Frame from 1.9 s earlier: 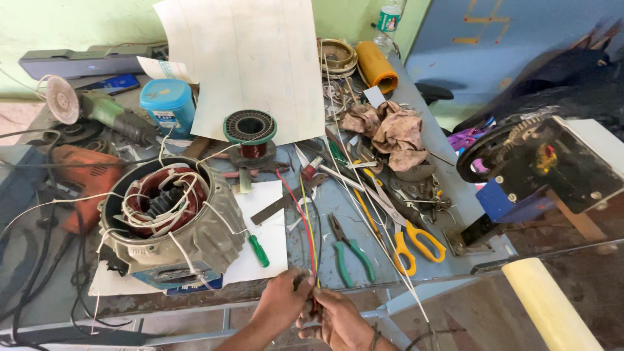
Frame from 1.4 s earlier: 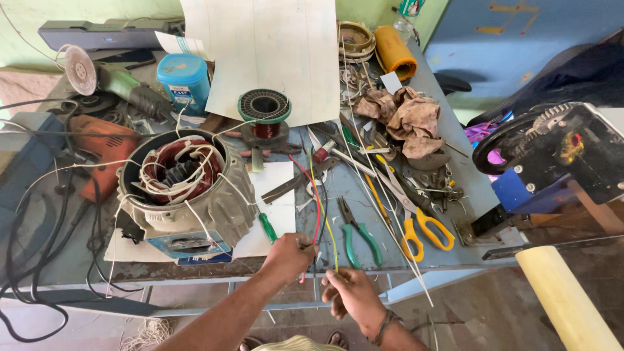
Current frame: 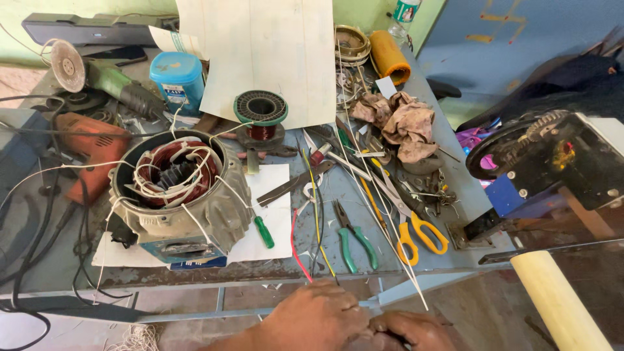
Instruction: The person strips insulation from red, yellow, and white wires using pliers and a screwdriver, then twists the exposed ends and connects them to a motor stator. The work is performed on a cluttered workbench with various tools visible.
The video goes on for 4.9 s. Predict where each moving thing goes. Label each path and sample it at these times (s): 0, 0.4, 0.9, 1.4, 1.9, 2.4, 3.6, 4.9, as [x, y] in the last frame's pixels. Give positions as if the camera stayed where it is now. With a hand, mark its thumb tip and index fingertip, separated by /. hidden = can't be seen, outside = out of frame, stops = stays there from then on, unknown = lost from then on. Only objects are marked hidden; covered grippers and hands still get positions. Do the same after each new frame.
red wire: [296, 255] [286, 291] outside [329, 303] [343, 329] [340, 316] [351, 311] hidden
green-handled pliers: [351, 235] [351, 235] [340, 225] [370, 334] outside [357, 346] [356, 330] [347, 318]
left hand: [357, 337]/[351, 324] [361, 350]/[370, 343] outside [328, 312]/[327, 321] [337, 335]/[339, 338] [329, 320]/[333, 327] [342, 315]/[343, 326] [332, 308]/[328, 305]
right hand: [381, 340]/[381, 327] [390, 343]/[390, 341] [334, 243]/[350, 237] outside outside outside [344, 322]/[345, 320] [342, 330]/[345, 332]

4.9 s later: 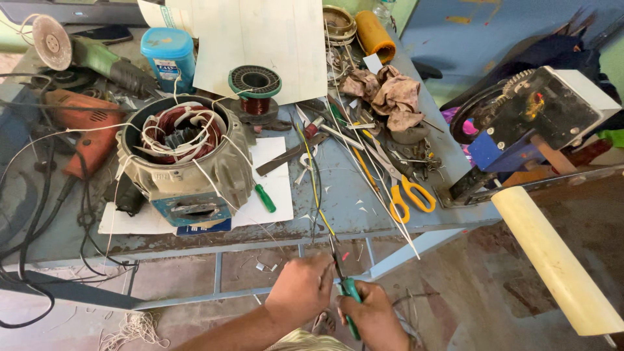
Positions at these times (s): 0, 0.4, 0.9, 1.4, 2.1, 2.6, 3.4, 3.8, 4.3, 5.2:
red wire: hidden [305, 328] [311, 232] [307, 247] [297, 270] [289, 264] [194, 301] [267, 289] [313, 253] [342, 210]
green-handled pliers: [345, 284] [348, 268] [351, 259] [345, 273] [358, 261] [363, 206] [369, 205] stops
left hand: [330, 274]/[326, 272] [331, 263]/[326, 278] [321, 240]/[334, 199] [346, 291]/[315, 277] [333, 283]/[307, 298] [313, 278]/[309, 287] [222, 309]/[218, 299] [273, 296]/[281, 285] [227, 302]/[215, 311] [186, 222]/[192, 228]
right hand: [340, 295]/[344, 297] [341, 280]/[339, 281] [344, 272]/[340, 273] [342, 294]/[345, 300] [351, 269]/[349, 266] [355, 235]/[362, 219] [364, 258]/[366, 261] [313, 283]/[319, 276] [390, 219]/[391, 217] [400, 203]/[402, 203]

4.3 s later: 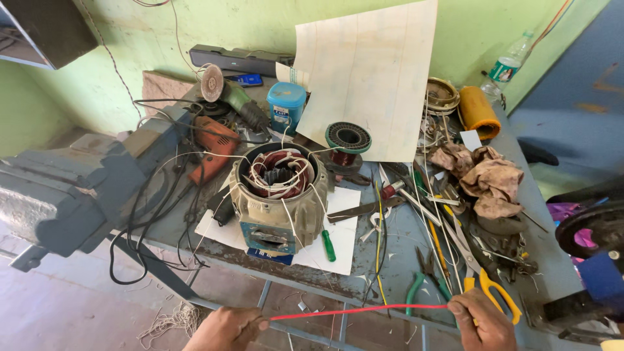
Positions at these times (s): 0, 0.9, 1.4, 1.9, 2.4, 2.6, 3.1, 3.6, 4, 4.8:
red wire: [359, 310] [401, 275] [461, 218] stops
motor stator with white leads: [280, 191] [280, 191] [280, 191] [280, 191] [280, 191] [280, 191] [285, 193] [294, 193] stops
left hand: [266, 324]/[254, 327] [258, 240]/[261, 246] [249, 245]/[248, 247] [241, 240]/[246, 238] [232, 251]/[223, 229] [274, 250]/[258, 224] [248, 192]/[251, 172] [277, 303]/[274, 311] outside/[297, 347] [263, 257]/[298, 248]
right hand: [453, 303]/[454, 301] [469, 289]/[473, 289] [439, 257]/[450, 250] [365, 247]/[371, 243] [382, 249]/[374, 245] [374, 186]/[361, 186] [360, 203]/[352, 197] [313, 274]/[303, 281] [320, 282]/[299, 281] [301, 285]/[292, 301]

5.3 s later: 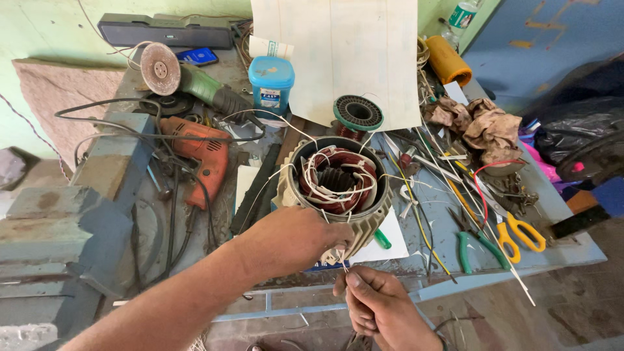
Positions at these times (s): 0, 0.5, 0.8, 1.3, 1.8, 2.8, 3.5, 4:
red wire: [478, 172] [478, 172] [478, 172] [478, 172] [478, 172] [478, 172] [478, 172] [465, 174]
left hand: [327, 246]/[340, 244] [321, 256]/[328, 232] [329, 244]/[335, 237] [324, 244]/[328, 241] [319, 247]/[328, 245] [321, 249]/[323, 249] [289, 270]/[303, 266] [277, 268]/[283, 265]
right hand: [354, 274]/[340, 293] [347, 262]/[328, 261] [349, 260]/[332, 260] [346, 266]/[332, 265] [386, 339]/[375, 344] [360, 294]/[354, 301] [332, 327]/[329, 333] [457, 206]/[470, 200]

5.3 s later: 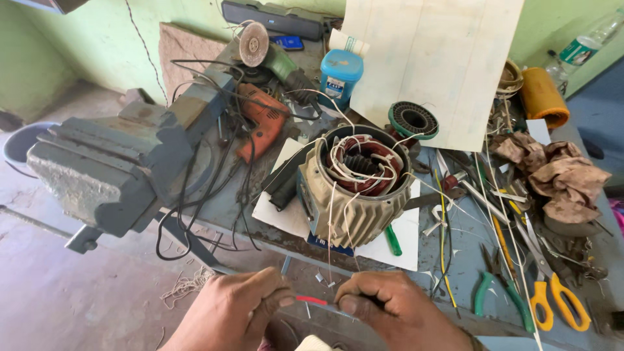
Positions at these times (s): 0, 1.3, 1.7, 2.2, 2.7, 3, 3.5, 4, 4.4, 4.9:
red wire: [310, 299] [308, 221] [313, 217] [305, 251] [310, 236] [313, 228] [317, 215] hidden hidden hidden
left hand: [285, 306]/[279, 296] [342, 226]/[343, 226] [345, 229]/[344, 233] [333, 235]/[327, 235] [325, 248]/[322, 252] [343, 242]/[343, 240] [344, 231]/[341, 235] [343, 238]/[343, 240] [346, 237]/[346, 238] [350, 238]/[346, 242]
right hand: [341, 308]/[341, 307] [351, 244]/[332, 253] [351, 249]/[334, 259] [356, 257]/[346, 259] [366, 260]/[355, 261] [360, 262]/[350, 262] [355, 255]/[346, 257] [354, 257]/[344, 254] [354, 257]/[344, 257] [362, 269]/[363, 255]

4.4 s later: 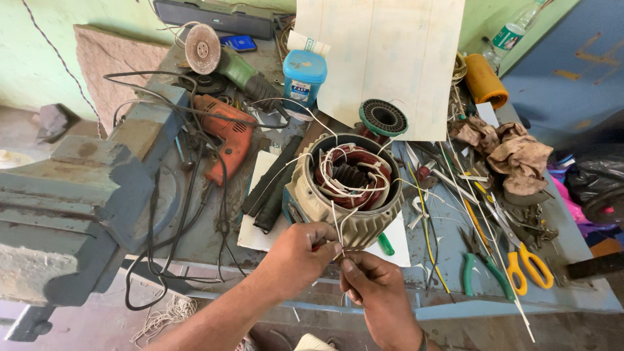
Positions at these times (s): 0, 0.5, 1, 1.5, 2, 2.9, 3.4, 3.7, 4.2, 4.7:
red wire: hidden hidden hidden [306, 283] [306, 289] [335, 244] [312, 283] [309, 281] [320, 279] [311, 275]
left hand: [338, 247]/[336, 247] [341, 246]/[336, 251] [342, 247]/[340, 250] [350, 252]/[349, 258] [351, 249]/[348, 252] [353, 250]/[347, 252] [340, 237]/[335, 241] [340, 244]/[335, 249] [350, 255]/[349, 252] [354, 257]/[356, 258]
right hand: [346, 263]/[336, 265] [357, 275]/[356, 260] [350, 271]/[345, 258] [363, 237]/[364, 241] [363, 257]/[355, 248] [371, 260]/[361, 264] [341, 258]/[335, 261] [352, 274]/[353, 259] [362, 256]/[363, 253] [372, 248]/[366, 255]

